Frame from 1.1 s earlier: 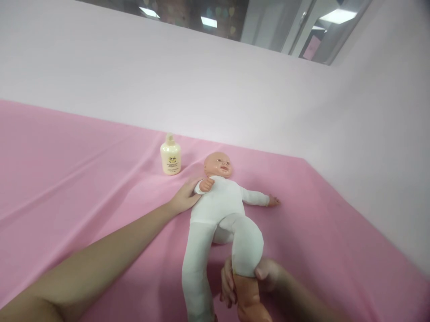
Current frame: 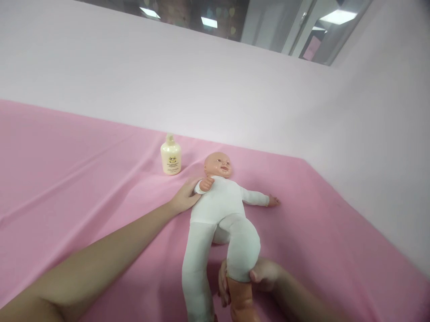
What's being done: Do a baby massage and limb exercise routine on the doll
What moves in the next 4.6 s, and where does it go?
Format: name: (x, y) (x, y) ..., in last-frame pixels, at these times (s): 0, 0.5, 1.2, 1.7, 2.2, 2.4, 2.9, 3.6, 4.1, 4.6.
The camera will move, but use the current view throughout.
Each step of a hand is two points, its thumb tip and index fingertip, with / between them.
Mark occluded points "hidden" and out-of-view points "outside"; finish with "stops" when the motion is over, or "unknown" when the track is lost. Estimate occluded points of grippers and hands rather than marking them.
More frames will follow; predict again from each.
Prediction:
right hand: (254, 274)/(226, 289) (253, 231)/(236, 260) (252, 230)/(235, 258) (249, 247)/(225, 275) (252, 255)/(225, 283) (250, 257)/(224, 280) (251, 262)/(225, 282) (248, 265)/(220, 281) (249, 267)/(220, 280) (256, 247)/(232, 273)

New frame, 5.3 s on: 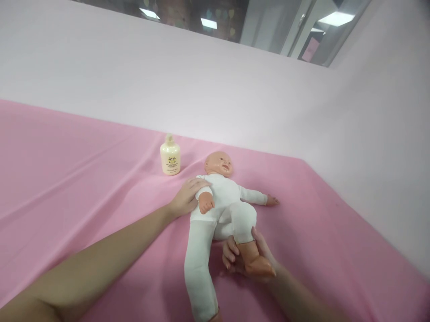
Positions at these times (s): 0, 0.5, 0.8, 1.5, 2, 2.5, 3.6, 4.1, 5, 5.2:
left hand: (204, 196)/(211, 186) (202, 183)/(204, 182) (202, 190)/(209, 180) stops
right hand: (252, 225)/(238, 255) (253, 256)/(230, 282) (258, 234)/(237, 266) (255, 241)/(233, 271) (249, 263)/(225, 283) (250, 259)/(225, 284) (244, 266)/(224, 288) (243, 273)/(220, 285) stops

